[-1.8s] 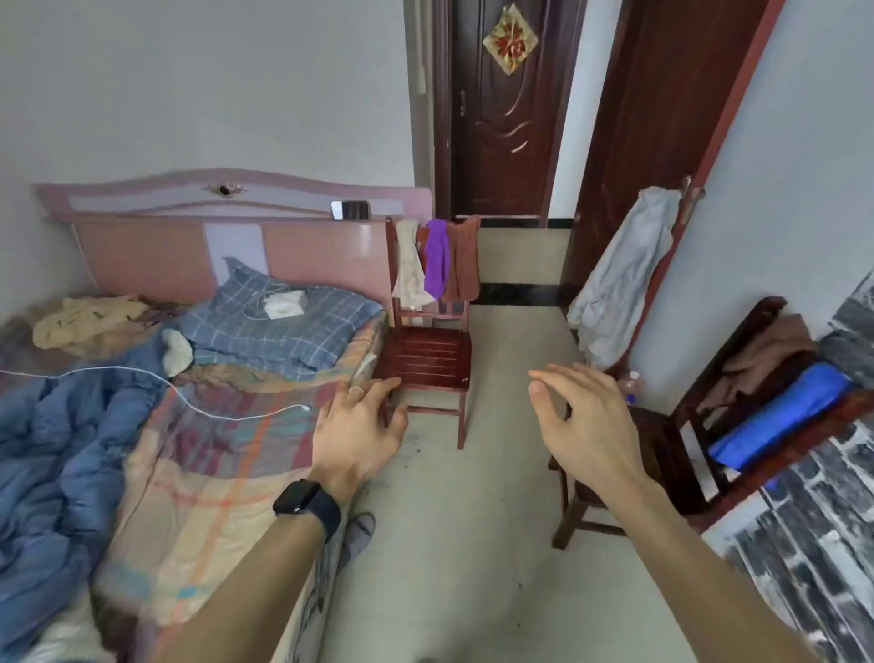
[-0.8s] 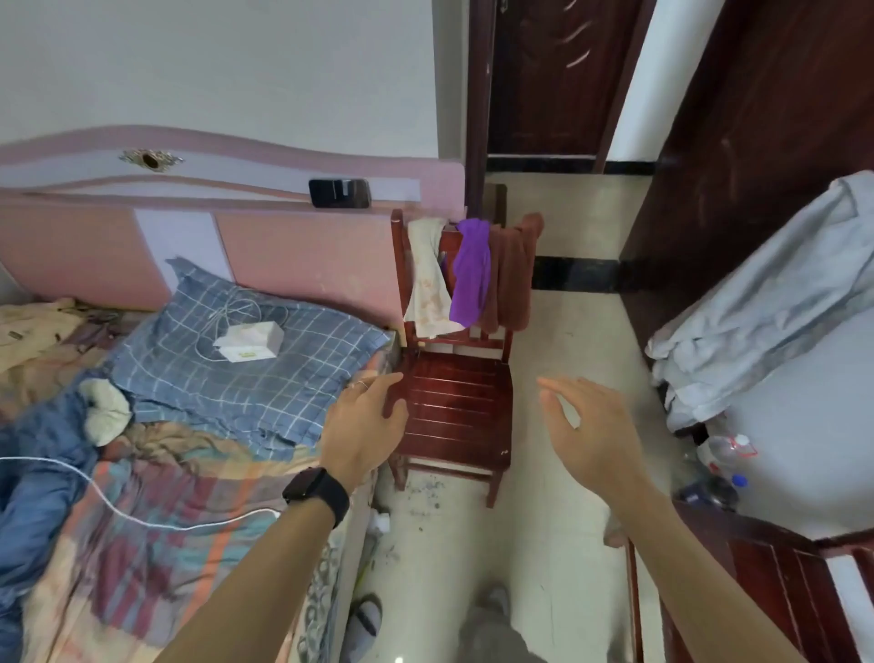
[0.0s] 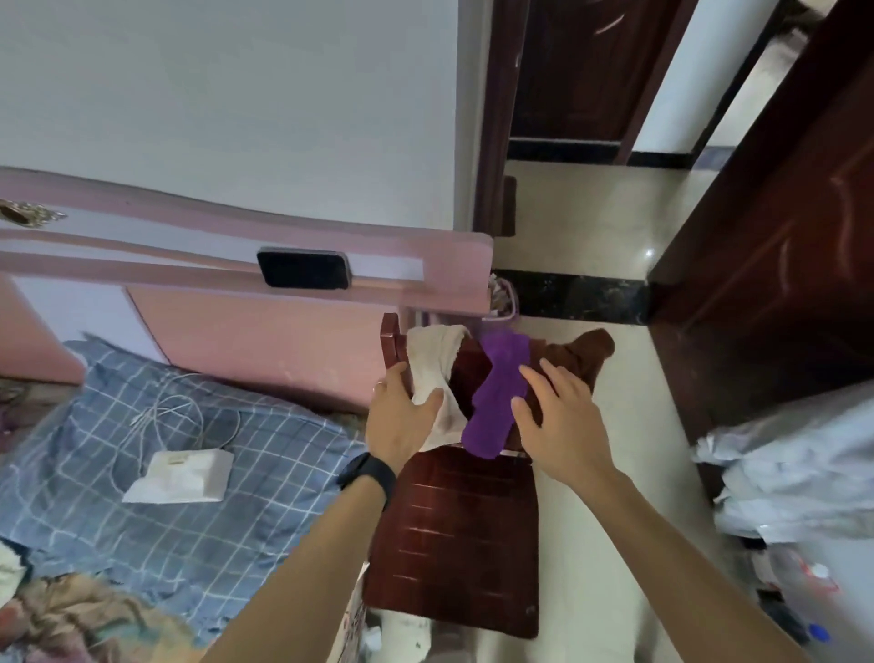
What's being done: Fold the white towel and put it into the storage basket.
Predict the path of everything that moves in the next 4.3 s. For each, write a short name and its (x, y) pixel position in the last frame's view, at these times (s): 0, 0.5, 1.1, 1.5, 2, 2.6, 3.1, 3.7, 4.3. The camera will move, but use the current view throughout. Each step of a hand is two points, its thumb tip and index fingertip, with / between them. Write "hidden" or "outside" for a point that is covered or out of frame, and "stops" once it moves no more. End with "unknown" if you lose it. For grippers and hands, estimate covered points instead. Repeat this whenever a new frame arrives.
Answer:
white towel: (436, 380) (441, 381) (491, 443) outside outside outside outside outside outside
left hand: (440, 392)/(410, 370) (436, 358)/(421, 359) (531, 487)/(511, 476) outside outside outside outside outside outside
right hand: (518, 398)/(524, 367) (495, 367)/(496, 336) (555, 494)/(533, 502) outside outside outside outside outside outside

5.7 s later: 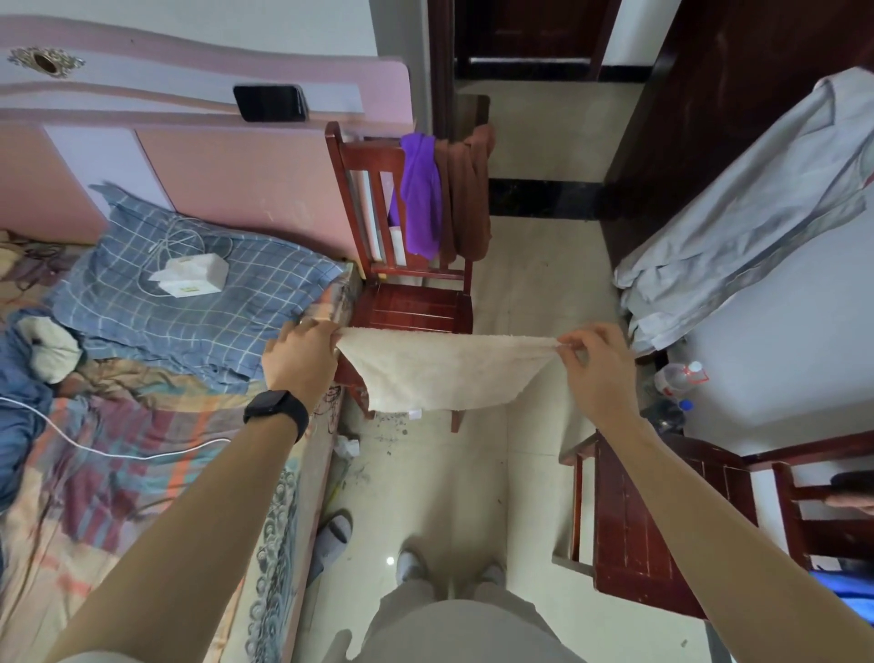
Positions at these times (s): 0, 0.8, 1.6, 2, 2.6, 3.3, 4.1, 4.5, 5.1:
white towel: (448, 368) (409, 339) (419, 346) (418, 324) (421, 338) (421, 343) (425, 367) (419, 406) (410, 295)
left hand: (334, 331)/(333, 329) (356, 307)/(359, 308) (369, 379)/(361, 388) (368, 344)/(364, 347) (366, 371)/(361, 378) (369, 380)/(366, 385) (367, 398)/(361, 402) (361, 402)/(356, 408) (350, 271)/(345, 268)
right hand: (565, 350)/(564, 344) (468, 311)/(471, 309) (460, 391)/(464, 395) (466, 345)/(470, 346) (465, 378)/(468, 387) (462, 393)/(466, 398) (485, 399)/(488, 401) (481, 408)/(484, 408) (471, 283)/(475, 284)

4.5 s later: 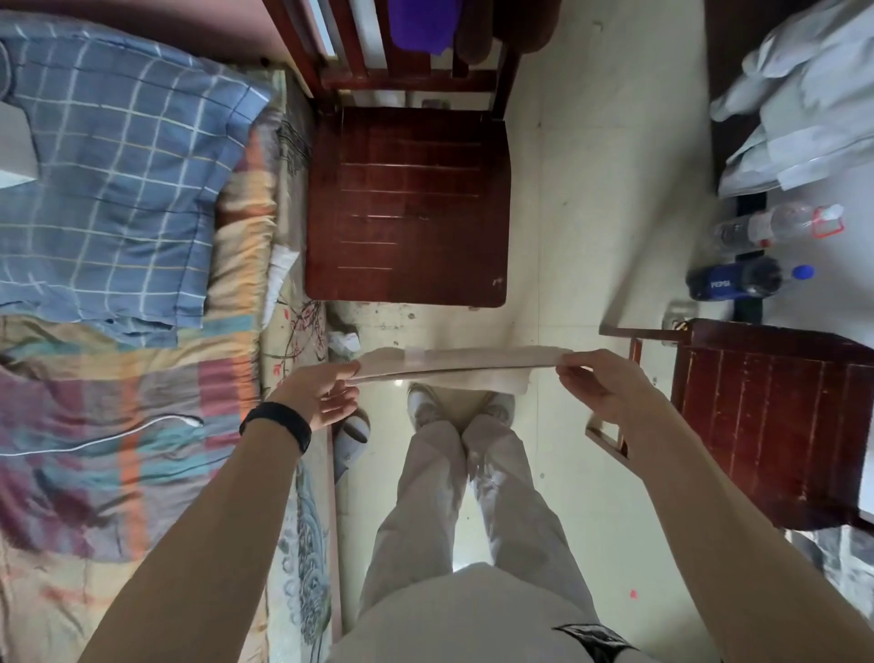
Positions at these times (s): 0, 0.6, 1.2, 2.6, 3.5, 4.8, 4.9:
white towel: (459, 368) (428, 175) (427, 228) (433, 227) (431, 222) stops
left hand: (365, 370)/(359, 380) (284, 125)/(270, 117) (353, 295)/(353, 288) (351, 195)/(347, 223) (345, 200)/(340, 216) (373, 206)/(347, 195) (407, 214)/(386, 188)
right hand: (560, 361)/(561, 358) (559, 135)/(566, 134) (506, 298)/(512, 293) (518, 174)/(517, 179) (504, 159)/(507, 165) (477, 175)/(492, 157) (446, 197)/(455, 171)

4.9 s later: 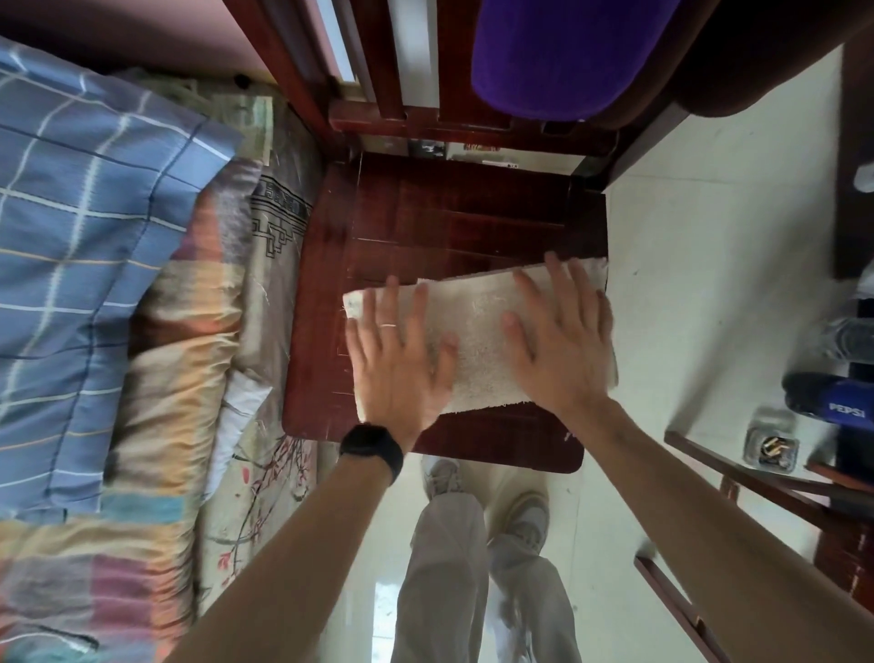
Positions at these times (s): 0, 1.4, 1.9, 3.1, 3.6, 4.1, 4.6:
white towel: (479, 340) (483, 424) (482, 426) (473, 375) (480, 376) stops
left hand: (447, 334)/(418, 288) (454, 532)/(431, 517) (429, 533)/(426, 488) (411, 326)/(410, 352) (423, 318)/(405, 334) (472, 373)/(463, 322) (471, 372)/(464, 321)
right hand: (512, 315)/(527, 272) (558, 509)/(577, 494) (559, 517)/(545, 471) (537, 334)/(536, 346) (548, 333)/(551, 347) (491, 363)/(509, 309) (501, 357)/(526, 311)

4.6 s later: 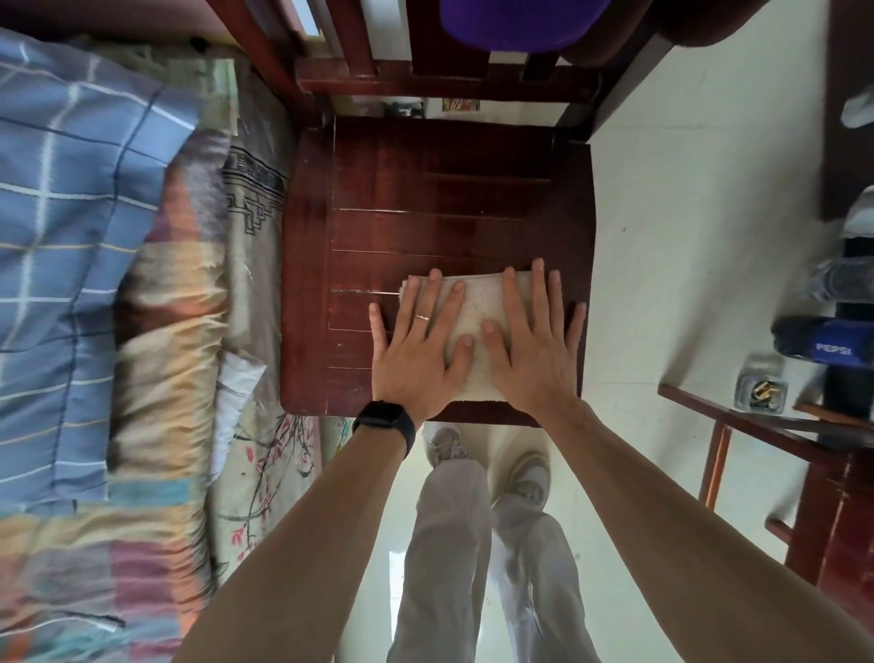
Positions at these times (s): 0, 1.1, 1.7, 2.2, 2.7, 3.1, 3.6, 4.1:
white towel: (475, 332) outside hidden hidden hidden outside outside outside
left hand: (464, 336)/(453, 285) outside/(848, 571) unknown
right hand: (493, 319)/(516, 271) outside unknown

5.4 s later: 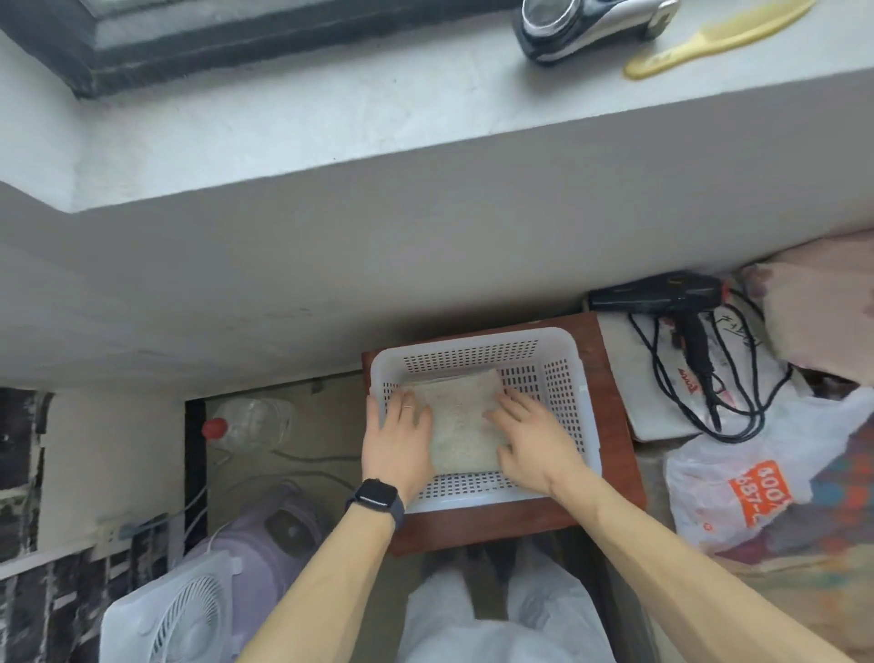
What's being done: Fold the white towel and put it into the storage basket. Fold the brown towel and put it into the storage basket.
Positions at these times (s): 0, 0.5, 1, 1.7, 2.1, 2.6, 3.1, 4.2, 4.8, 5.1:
white towel: (462, 421) (467, 473) hidden hidden hidden hidden hidden hidden hidden hidden
left hand: (425, 451)/(423, 406) (640, 603)/(658, 559) unknown
right hand: (505, 449)/(486, 411) outside unknown

